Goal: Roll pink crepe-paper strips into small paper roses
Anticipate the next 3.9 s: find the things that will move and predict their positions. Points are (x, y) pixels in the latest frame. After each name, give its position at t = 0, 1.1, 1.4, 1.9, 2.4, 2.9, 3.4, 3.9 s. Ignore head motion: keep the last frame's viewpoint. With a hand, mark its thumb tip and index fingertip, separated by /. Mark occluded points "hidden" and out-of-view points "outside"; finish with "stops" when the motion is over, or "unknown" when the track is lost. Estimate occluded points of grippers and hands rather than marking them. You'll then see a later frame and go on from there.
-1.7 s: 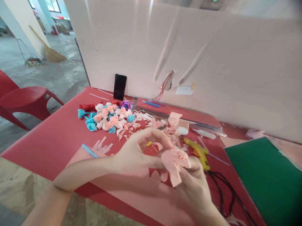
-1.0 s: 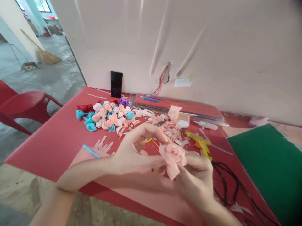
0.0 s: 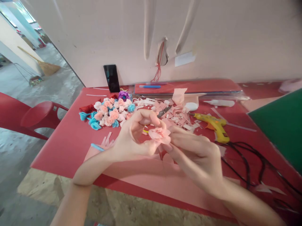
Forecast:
pink crepe-paper rose: (159, 135) (180, 161) (173, 168) (165, 176) (161, 174) (165, 160) (171, 131) (167, 128)
left hand: (162, 139)/(155, 128) (177, 160)/(170, 152) (169, 153)/(167, 164) (171, 168)/(161, 175) (167, 165)/(157, 170) (169, 146)/(173, 160) (164, 136)/(166, 121) (166, 130)/(164, 117)
right hand: (162, 142)/(177, 166) (171, 158)/(167, 168) (176, 164)/(161, 164) (169, 164)/(162, 171) (168, 160)/(164, 175) (170, 157)/(167, 167) (174, 140)/(169, 139) (164, 137)/(160, 131)

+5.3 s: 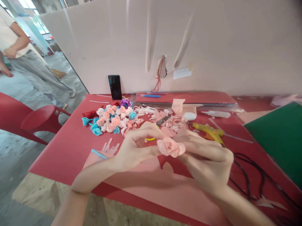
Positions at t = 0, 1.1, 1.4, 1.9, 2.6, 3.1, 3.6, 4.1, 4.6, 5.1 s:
pink crepe-paper rose: (171, 148) (173, 158) (171, 153) (170, 155) (174, 157) (171, 162) (167, 156) (166, 157) (164, 156) (167, 158)
left hand: (171, 149)/(170, 147) (173, 161)/(177, 153) (169, 153)/(167, 154) (169, 157)/(173, 159) (166, 142)/(160, 157) (167, 147)/(158, 161) (172, 157)/(165, 156) (168, 157)/(167, 160) (167, 157)/(165, 158) (146, 130)/(155, 129)
right hand: (169, 148)/(167, 151) (171, 153)/(167, 153) (170, 151)/(166, 154) (168, 161)/(164, 169) (169, 149)/(164, 153) (170, 150)/(166, 154) (167, 146)/(164, 153) (168, 148)/(162, 153) (166, 148)/(162, 152) (169, 148)/(162, 153)

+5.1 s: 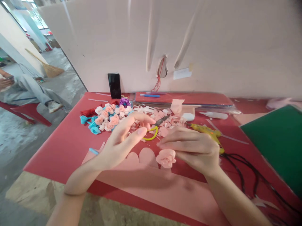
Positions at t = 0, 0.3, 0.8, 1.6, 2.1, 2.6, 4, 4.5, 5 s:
pink crepe-paper rose: (166, 158) (163, 159) (159, 157) (159, 157) (159, 155) (163, 151) (183, 150) (176, 145) (174, 137)
pink crepe-paper petal: (131, 161) (131, 161) (131, 161) (131, 161) (132, 157) (148, 143) (178, 140) (174, 134) (172, 127)
left hand: (146, 129)/(155, 129) (133, 151)/(138, 153) (131, 159)/(133, 161) (132, 159)/(135, 159) (127, 154)/(132, 158) (144, 135)/(146, 137) (177, 145)/(175, 150) (173, 144)/(173, 151) (172, 142)/(172, 146)
right hand: (168, 148)/(161, 153) (165, 149)/(161, 153) (161, 148)/(158, 154) (160, 149)/(158, 154) (160, 147)/(157, 153) (162, 144)/(156, 149) (176, 139)/(174, 149) (171, 141)/(174, 151) (167, 143)/(174, 129)

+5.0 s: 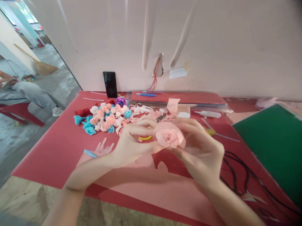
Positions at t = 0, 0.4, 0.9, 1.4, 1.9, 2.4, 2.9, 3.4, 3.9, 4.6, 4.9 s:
pink crepe-paper rose: (170, 137) (169, 135) (177, 124) (167, 131) (164, 133) (161, 131) (157, 138) (149, 147) (148, 148) (148, 141) (148, 144)
pink crepe-paper petal: (168, 127) (166, 126) (168, 128) (167, 138) (165, 141) hidden hidden hidden hidden hidden hidden
left hand: (168, 142)/(169, 147) (169, 139)/(170, 145) (162, 130)/(166, 128) (169, 137)/(159, 136) (173, 142)/(157, 138) (164, 133)/(149, 134) (166, 144)/(170, 125) (150, 151)/(175, 146) (152, 151)/(172, 151) (152, 144)/(170, 137) (152, 146)/(174, 142)
right hand: (164, 143)/(170, 129) (163, 140)/(166, 137) (173, 136)/(176, 135) (167, 143)/(172, 140) (165, 147)/(168, 142) (157, 150)/(157, 142) (167, 146)/(162, 147) (166, 148)/(159, 154) (162, 149)/(163, 162) (163, 144)/(159, 150) (163, 145)/(159, 151)

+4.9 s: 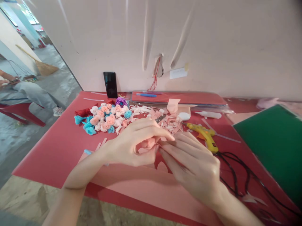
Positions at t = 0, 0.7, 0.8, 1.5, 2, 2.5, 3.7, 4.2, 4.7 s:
pink crepe-paper rose: (147, 144) (158, 149) (160, 153) (161, 165) (165, 164) (179, 141) (203, 167) (179, 183) (175, 182)
left hand: (152, 146)/(173, 143) (156, 137)/(162, 141) (159, 144)/(162, 148) (164, 151)/(162, 160) (164, 158)/(161, 160) (155, 143)/(160, 141) (162, 145)/(167, 148) (174, 172)/(174, 176) (175, 177)/(169, 184)
right hand: (163, 145)/(158, 152) (168, 143)/(166, 155) (169, 144)/(167, 157) (170, 150)/(168, 160) (170, 149)/(163, 154) (178, 141)/(169, 151) (171, 153)/(171, 163) (174, 161)/(169, 173) (176, 162)/(170, 171)

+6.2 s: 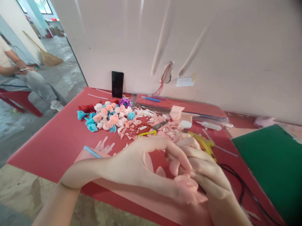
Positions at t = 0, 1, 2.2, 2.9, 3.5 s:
pink crepe-paper rose: (188, 189) (177, 160) (177, 155) (185, 146) (182, 147)
left hand: (199, 200)/(185, 174) (180, 169)/(181, 166) (183, 165)/(191, 155) (184, 148)/(192, 144) (171, 148)/(170, 154)
right hand: (190, 172)/(178, 176) (180, 160)/(179, 169) (182, 152)/(174, 155) (178, 142)/(176, 154) (176, 143)/(172, 153)

